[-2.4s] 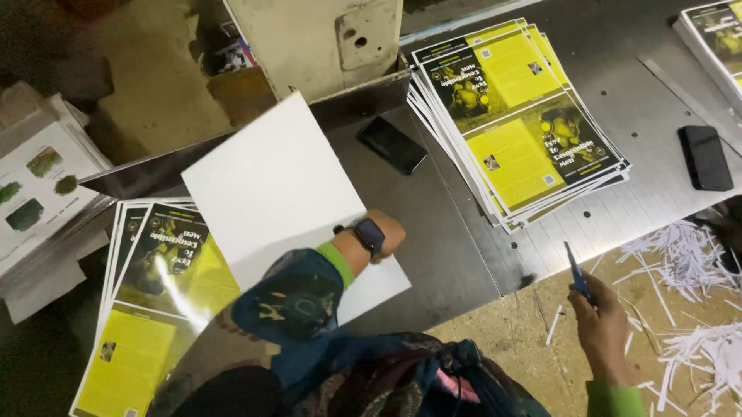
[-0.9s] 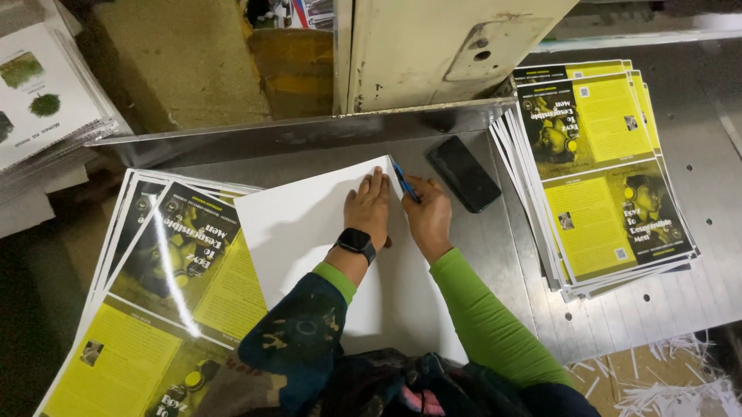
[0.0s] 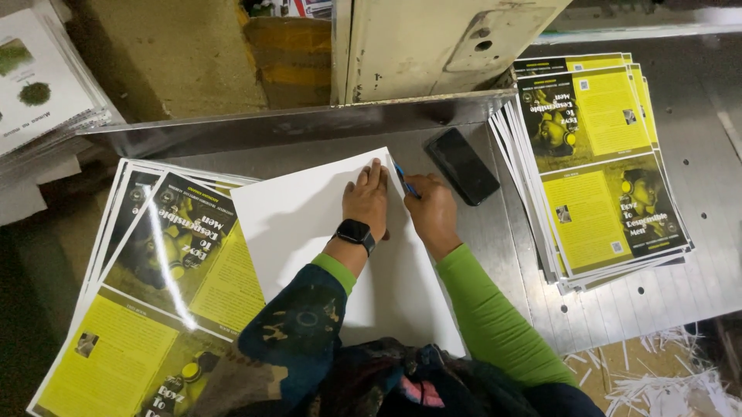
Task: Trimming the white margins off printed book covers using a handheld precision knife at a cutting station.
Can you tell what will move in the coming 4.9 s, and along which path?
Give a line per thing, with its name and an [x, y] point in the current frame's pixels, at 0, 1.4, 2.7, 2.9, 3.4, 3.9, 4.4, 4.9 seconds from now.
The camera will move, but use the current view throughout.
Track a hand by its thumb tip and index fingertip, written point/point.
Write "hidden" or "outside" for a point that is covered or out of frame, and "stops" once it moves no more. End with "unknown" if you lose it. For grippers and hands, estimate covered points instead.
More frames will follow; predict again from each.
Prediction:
blue precision knife: [406, 183] [441, 274] [473, 360] [477, 369] [487, 390] [519, 378] [480, 346] [470, 369]
book cover sheet with white back: [342, 255] [342, 255] [342, 255] [342, 255] [342, 255] [347, 271] [347, 270] [349, 289]
left hand: [373, 219]/[384, 169] [407, 248]/[384, 173] [405, 248]/[386, 169] [403, 246]/[385, 168] [403, 245]/[386, 169] [420, 394]/[431, 323] [379, 401]/[394, 347] [372, 404]/[387, 372]
right hand: [408, 197]/[405, 181] [449, 292]/[441, 275] [482, 389]/[476, 365] [487, 398]/[482, 376] outside/[489, 400] [510, 396]/[510, 385] [476, 371]/[476, 346] [467, 397]/[464, 373]

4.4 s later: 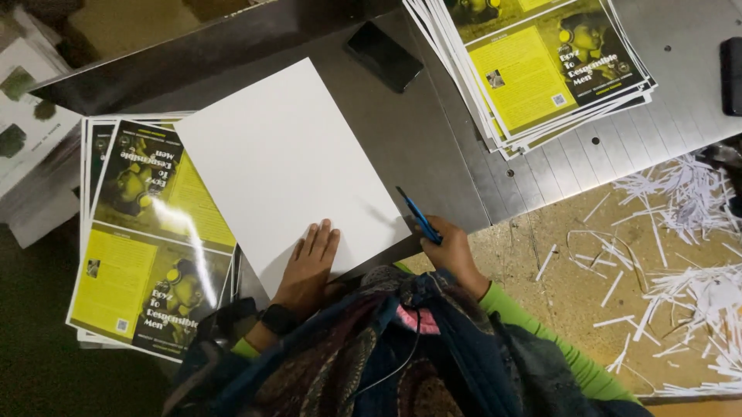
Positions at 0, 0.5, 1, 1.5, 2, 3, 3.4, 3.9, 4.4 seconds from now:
blue precision knife: [420, 218] [409, 237] [473, 154] [485, 157] [539, 199] [546, 148] [378, 144] [303, 103] [292, 101]
book cover sheet with white back: [290, 176] [295, 193] [309, 169] [331, 177] [293, 170] [249, 211] [243, 202] [235, 198] [233, 203]
left hand: [340, 284]/[339, 232] [331, 284]/[338, 254] [326, 207]/[319, 220] [113, 143]/[159, 151] outside [160, 321]/[188, 304] [292, 157]/[273, 115] [296, 153]/[276, 100] [293, 157]/[274, 97]
right hand: [418, 240]/[418, 220] [410, 262]/[404, 241] [433, 170]/[430, 160] [455, 175]/[452, 167] [532, 212]/[529, 209] [534, 174]/[546, 158] [383, 161]/[383, 142] [307, 115]/[299, 96] [297, 110]/[288, 96]

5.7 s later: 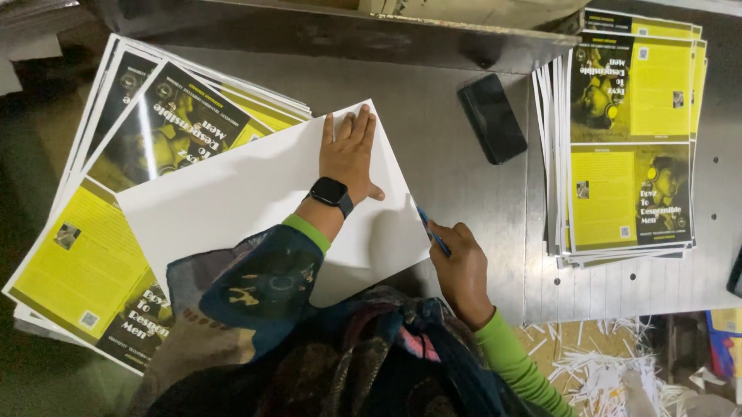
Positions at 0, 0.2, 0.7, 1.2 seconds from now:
blue precision knife: [432, 232] [439, 251] [453, 287] [469, 277]
left hand: [382, 199]/[372, 119] [382, 199]/[373, 120] [381, 198]/[375, 116] [337, 248]/[327, 203]
right hand: [437, 241]/[430, 226] [444, 261]/[437, 246] [458, 301]/[454, 281] [471, 296]/[473, 288]

